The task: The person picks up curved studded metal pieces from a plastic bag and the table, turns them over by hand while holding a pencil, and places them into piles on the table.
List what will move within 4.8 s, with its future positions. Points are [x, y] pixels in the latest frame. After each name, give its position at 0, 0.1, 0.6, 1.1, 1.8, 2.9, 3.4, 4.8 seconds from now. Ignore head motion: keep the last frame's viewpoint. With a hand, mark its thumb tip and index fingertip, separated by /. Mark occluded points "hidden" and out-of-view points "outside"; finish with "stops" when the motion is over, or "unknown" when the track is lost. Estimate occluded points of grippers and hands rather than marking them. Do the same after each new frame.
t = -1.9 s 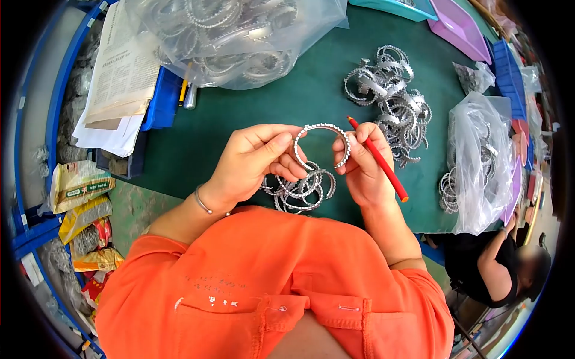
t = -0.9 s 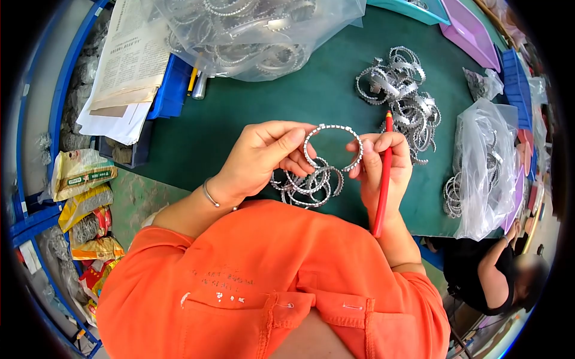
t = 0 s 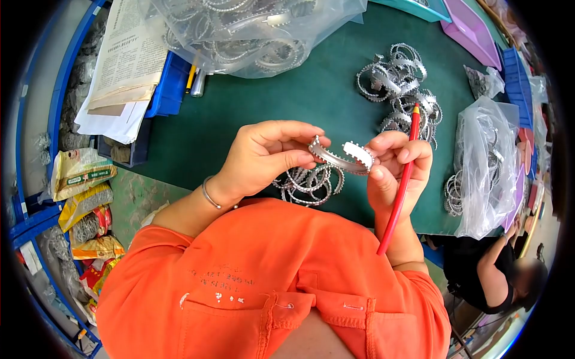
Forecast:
red pencil: [402, 180] [401, 180] [400, 181] [377, 172] [391, 179] [431, 168] [448, 135] [443, 128]
studded silver open bangle: [342, 156] [341, 156] [337, 160] [337, 142] [328, 144] hidden hidden hidden
left hand: [305, 157]/[317, 134] [306, 155]/[315, 134] [304, 148]/[308, 137] [306, 145]/[311, 132] [300, 120]/[319, 123] unknown
right hand: [374, 171]/[403, 154] [374, 172]/[403, 153] [366, 177]/[396, 159] [353, 152]/[364, 141] [379, 153]/[373, 121] [427, 136]/[422, 124] [438, 101]/[444, 96] [449, 96]/[458, 106]

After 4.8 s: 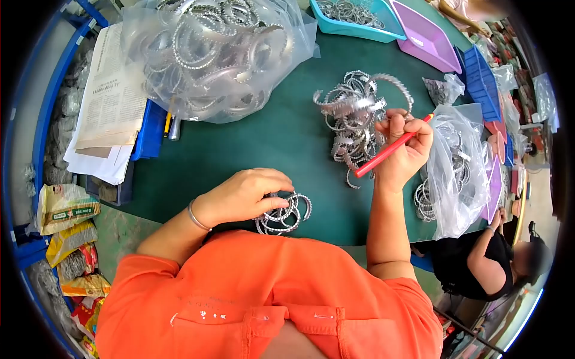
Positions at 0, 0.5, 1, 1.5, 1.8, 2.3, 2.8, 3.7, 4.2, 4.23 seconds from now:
red pencil: [394, 146] [393, 161] [347, 199] [337, 198] [340, 195] [337, 196] [351, 191] [325, 193] [362, 180] [361, 180]
studded silver open bangle: [391, 94] [377, 112] [297, 180] [287, 176] [287, 177] [288, 177] [300, 167] [304, 161] [305, 168] [304, 168]
left hand: [283, 202]/[290, 189] [282, 204]/[290, 189] [278, 170]/[286, 159] [269, 163]/[276, 154] [266, 162]/[274, 156] [266, 164]/[275, 156] [269, 169]/[279, 152] [291, 183]/[296, 155] [276, 170]/[286, 152] [276, 170]/[285, 152]
right hand: [396, 116]/[406, 123] [385, 127]/[396, 132] [324, 174]/[335, 174] [319, 174]/[332, 170] [321, 170]/[332, 167] [317, 173]/[330, 168] [329, 165]/[340, 162] [303, 178]/[319, 175] [337, 160]/[343, 157] [336, 160]/[343, 157]

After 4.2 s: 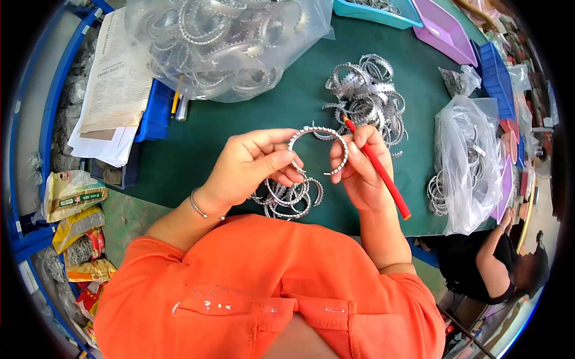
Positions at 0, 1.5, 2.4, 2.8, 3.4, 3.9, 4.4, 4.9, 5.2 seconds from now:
red pencil: [377, 166] [365, 180] [360, 190] [357, 180] [361, 187] [358, 175] [385, 133] [408, 124] [350, 163]
studded silver open bangle: [318, 150] [315, 153] [308, 157] [323, 153] outside hidden hidden hidden hidden
left hand: [288, 152]/[298, 133] [280, 142]/[293, 139] [282, 153]/[283, 138] [290, 168]/[284, 144] outside [244, 8]/[229, 0] [298, 138]/[293, 133] [299, 166]/[304, 134] [297, 153]/[301, 145]
right hand: [352, 143]/[359, 140] [346, 157]/[361, 151] [328, 178]/[357, 173] [334, 163]/[360, 148] [343, 158]/[357, 164] [350, 149]/[360, 154] [377, 107]/[387, 106] [381, 73]/[393, 70] [317, 134]/[334, 133]

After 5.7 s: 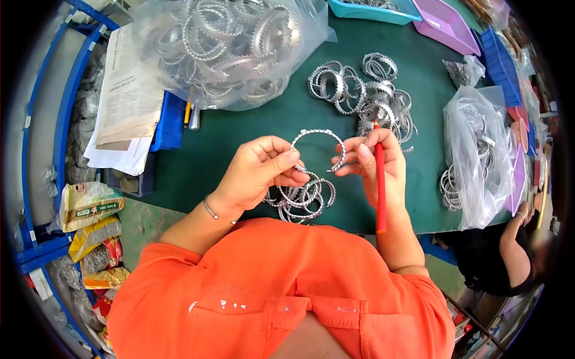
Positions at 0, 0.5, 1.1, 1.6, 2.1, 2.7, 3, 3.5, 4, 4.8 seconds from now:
red pencil: [380, 177] [371, 182] [362, 215] [363, 231] [312, 250] [361, 231] [357, 232] [359, 231] [351, 223] [358, 221]
studded silver open bangle: [317, 152] [316, 156] [314, 191] [317, 205] [288, 216] [308, 212] [308, 211] [313, 209] [306, 200] [322, 194]
left hand: [292, 151]/[295, 154] [290, 154]/[294, 159] [290, 193]/[291, 179] [282, 198]/[296, 193] [283, 220]/[287, 213] [274, 213]/[289, 199] [275, 209]/[289, 194] [279, 200]/[297, 191] [274, 197]/[290, 182] [295, 208]/[299, 199]
right hand: [361, 143]/[368, 145] [352, 152]/[362, 149] [346, 190]/[363, 182] [349, 204]/[364, 200] [294, 233]/[311, 239] [341, 200]/[351, 201] [340, 202]/[350, 203] [344, 202]/[355, 201] [333, 201]/[351, 198] [344, 208]/[361, 194]

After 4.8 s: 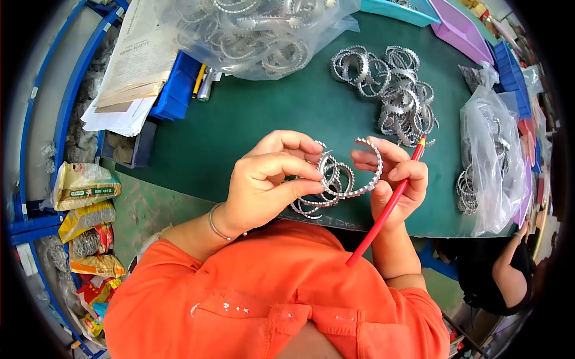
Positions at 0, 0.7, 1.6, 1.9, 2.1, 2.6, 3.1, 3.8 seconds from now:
red pencil: [391, 203] [390, 193] [401, 184] [413, 184] [409, 183] stops
studded silver open bangle: [350, 168] [347, 160] [360, 164] outside hidden hidden hidden hidden
left hand: [317, 184]/[324, 171] [321, 172]/[328, 151] [338, 185]/[345, 174] outside outside outside [373, 85]/[383, 56] [347, 89]/[347, 75]
right hand: [376, 185]/[393, 173] [369, 173]/[396, 169] [383, 155]/[396, 150] [400, 150]/[401, 148] [395, 150]/[399, 149] [395, 148]/[401, 147] [400, 148]/[400, 149] [393, 143]/[393, 148]

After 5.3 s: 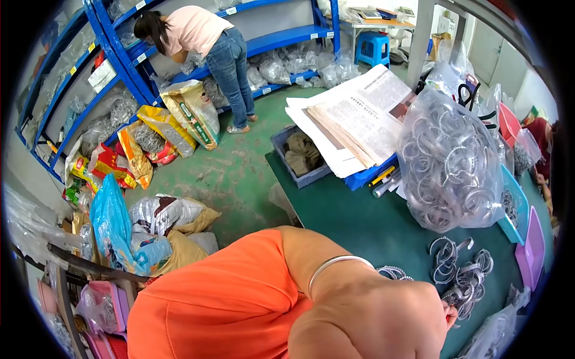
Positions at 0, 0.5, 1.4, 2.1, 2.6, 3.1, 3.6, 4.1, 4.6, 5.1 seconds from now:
red pencil: hidden hidden [455, 321] [442, 308] [444, 310] [444, 311] [444, 311] [444, 312] [435, 307] [453, 316]
studded silver open bangle: hidden hidden [447, 272] [448, 272] [443, 273] [443, 273] [440, 279] stops
left hand: outside outside [435, 272]/[447, 273] [442, 271]/[445, 268] [438, 262]/[448, 255] [437, 266]/[449, 257] [428, 278]/[447, 264] [426, 278]/[446, 265] [426, 286]/[448, 274] [423, 287]/[447, 266]
right hand: [446, 312]/[446, 310] [444, 309]/[446, 308] [470, 297]/[472, 303] [447, 287]/[455, 288] [453, 287]/[458, 290] [455, 290]/[460, 292] [453, 288]/[458, 291] [453, 288]/[456, 293] [435, 289]/[443, 295] [457, 293]/[459, 295]

